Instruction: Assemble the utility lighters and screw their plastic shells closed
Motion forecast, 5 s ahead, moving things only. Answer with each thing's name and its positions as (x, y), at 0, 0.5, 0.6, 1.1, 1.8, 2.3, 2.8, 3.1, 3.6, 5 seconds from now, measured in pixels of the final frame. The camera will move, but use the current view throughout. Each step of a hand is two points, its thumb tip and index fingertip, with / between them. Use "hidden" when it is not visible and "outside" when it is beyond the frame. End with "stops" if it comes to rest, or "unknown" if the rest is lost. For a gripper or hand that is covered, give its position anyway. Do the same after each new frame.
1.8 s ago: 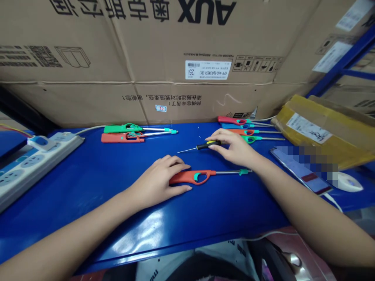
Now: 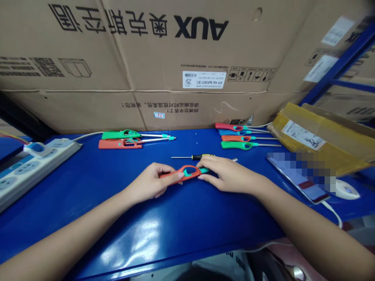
black and yellow screwdriver: (196, 157) (196, 157) (196, 157) (196, 157) (199, 158) (207, 154) (207, 153) (207, 153) (206, 153) (223, 151)
assembled orange utility lighter: (185, 174) (191, 175) (190, 174) (230, 139) (237, 139) stops
orange shell half with teal switch: (120, 144) (120, 144) (120, 144) (120, 144) (130, 143) (137, 151) (138, 155) (135, 162) (134, 167) (160, 203)
orange lighter shell half: hidden hidden hidden hidden hidden (138, 147) (138, 149) (138, 149) (128, 154) (172, 191)
lighter fuel tank and metal nozzle assembly: (144, 141) (144, 141) (144, 141) (144, 141) (143, 140) (151, 144) (149, 143) (151, 147) (148, 147) (189, 183)
small teal trigger: hidden hidden hidden hidden hidden hidden hidden (144, 144) (138, 147) (175, 186)
green lighter shell half: (121, 135) (121, 135) (121, 135) (121, 135) (121, 135) (129, 140) (127, 142) (131, 144) (128, 142) (125, 145)
left hand: (186, 174)/(182, 185) (190, 178)/(193, 166) (188, 175)/(190, 160) (132, 150)/(134, 136) (129, 147)/(131, 137) (140, 151)/(141, 145) (145, 153)/(146, 145) (140, 148)/(140, 140) (131, 145)/(128, 139) (179, 203)/(189, 180)
right hand: (200, 177)/(197, 173) (193, 183)/(180, 162) (194, 179)/(182, 159) (232, 140)/(227, 136) (205, 162)/(194, 154) (212, 156)/(203, 155) (213, 154)/(205, 152) (213, 154)/(206, 153) (214, 154)/(206, 153) (207, 179)/(201, 181)

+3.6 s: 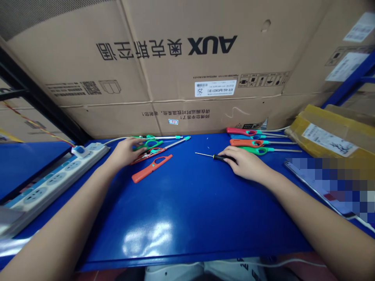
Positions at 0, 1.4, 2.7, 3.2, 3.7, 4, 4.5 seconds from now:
black and yellow screwdriver: (217, 157) (232, 155) stops
orange shell half with teal switch: (151, 168) (174, 202) (179, 200) stops
orange lighter shell half: (146, 156) (185, 191) (201, 174) (200, 175) (201, 176) (203, 184) (204, 189)
lighter fuel tank and metal nozzle assembly: (163, 150) (200, 184) (215, 174) (203, 171) (213, 176) (202, 174) (202, 174)
small teal trigger: (155, 150) (188, 187) (213, 177) (213, 178) (211, 180) (210, 175) (210, 175)
left hand: (149, 148)/(146, 143) (191, 203)/(200, 182) (189, 175)/(193, 166) (188, 178)/(189, 176) (190, 177)/(193, 174) (190, 190)/(195, 186) (170, 211)/(165, 200)
right hand: (225, 158)/(217, 157) (218, 182)/(212, 184) (215, 172)/(211, 174) (218, 176)/(217, 175) (218, 181)/(212, 176) (220, 188)/(220, 181) (219, 194)/(223, 189)

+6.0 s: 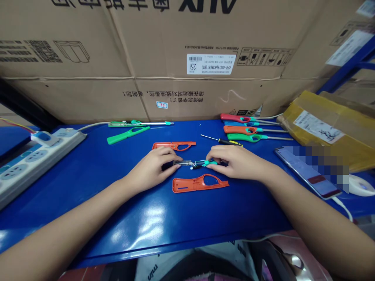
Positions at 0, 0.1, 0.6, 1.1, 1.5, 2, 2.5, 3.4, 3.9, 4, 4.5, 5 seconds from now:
lighter fuel tank and metal nozzle assembly: (192, 164) (192, 164) (192, 164) (192, 163) (192, 164) (193, 169) (193, 181) (192, 185) (192, 184) (192, 184) (194, 184) (196, 182)
small teal trigger: (205, 163) (210, 161) (207, 157) hidden hidden hidden (210, 152) stops
left hand: (181, 164)/(185, 162) (181, 165)/(185, 162) (181, 165)/(186, 160) (182, 166)/(186, 163) (183, 167)/(188, 163) (185, 172)/(191, 168) (184, 187)/(192, 182) (181, 192)/(190, 183) (185, 184)/(193, 181) (184, 182)/(193, 181) (185, 183)/(195, 181) (188, 194)/(198, 181)
right hand: (209, 166)/(210, 165) (210, 164)/(211, 162) (213, 158)/(207, 156) (201, 161)/(201, 164) (201, 164)/(197, 160) (200, 173)/(193, 170) (199, 182)/(192, 182) (199, 184)/(192, 185) (198, 185)/(193, 187) (198, 185)/(193, 187) (200, 179)/(195, 179) (203, 172)/(197, 168)

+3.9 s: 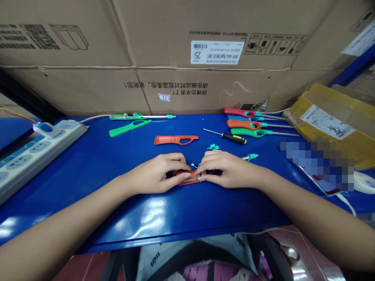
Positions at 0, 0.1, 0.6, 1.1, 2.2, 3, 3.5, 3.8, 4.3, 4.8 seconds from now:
orange lighter shell half: (195, 180) (195, 180) (196, 179) (199, 177) (199, 170) stops
lighter fuel tank and metal nozzle assembly: (195, 177) (195, 177) (197, 177) (199, 175) (202, 168) (201, 168) (199, 169) stops
left hand: (187, 177)/(195, 175) (186, 175)/(195, 174) (187, 176)/(198, 175) (190, 187)/(200, 175) (183, 175)/(195, 171) (184, 176)/(197, 172) (185, 178)/(198, 174) stops
right hand: (200, 179)/(195, 180) (201, 179)/(195, 180) (203, 173)/(197, 173) (205, 166)/(199, 162) (233, 170)/(233, 171) (216, 165)/(218, 161) (204, 166)/(202, 162) (204, 166)/(203, 166) (204, 169)/(198, 171) (204, 169)/(199, 171)

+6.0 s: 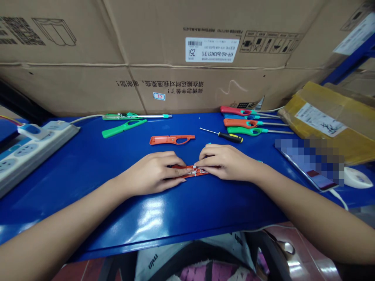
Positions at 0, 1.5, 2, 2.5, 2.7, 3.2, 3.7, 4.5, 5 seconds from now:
lighter fuel tank and metal nozzle assembly: (196, 170) (200, 171) (204, 172) (202, 171) (201, 171) (199, 171) (198, 171) (194, 173) (193, 172)
small teal trigger: hidden (210, 146) (206, 149) (205, 155) (205, 156) (206, 165) (202, 168) (198, 168) (197, 166)
left hand: (183, 180)/(195, 175) (186, 179)/(197, 170) (185, 180)/(206, 173) (187, 180)/(204, 174) (185, 178)/(202, 172) (183, 177)/(199, 171) (183, 178)/(200, 174) (186, 178)/(198, 165) (185, 177)/(202, 160)
right hand: (201, 168)/(197, 170) (213, 150)/(209, 147) (206, 149)/(198, 150) (205, 162)/(198, 155) (205, 163)/(201, 156) (210, 168)/(208, 164) (211, 170)/(208, 171) (215, 171)/(215, 170) (215, 166)/(211, 170)

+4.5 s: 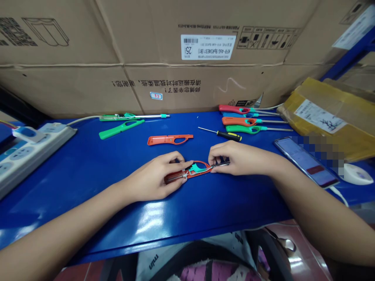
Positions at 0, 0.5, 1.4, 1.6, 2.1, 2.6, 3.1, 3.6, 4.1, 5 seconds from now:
left hand: (184, 178)/(197, 165) (183, 178)/(200, 159) (183, 177)/(197, 163) (184, 178)/(198, 164) (183, 176)/(195, 158) (185, 178)/(197, 162) (188, 176)/(198, 165) (188, 175)/(194, 169) (189, 171)/(190, 169) (182, 158)/(186, 156)
right hand: (213, 170)/(214, 169) (214, 166)/(209, 169) (207, 174)/(203, 165) (202, 168)/(201, 163) (199, 167)/(201, 171) (198, 176)/(196, 166) (198, 184)/(201, 174) (196, 180)/(198, 173) (196, 180)/(191, 166) (212, 171)/(210, 170)

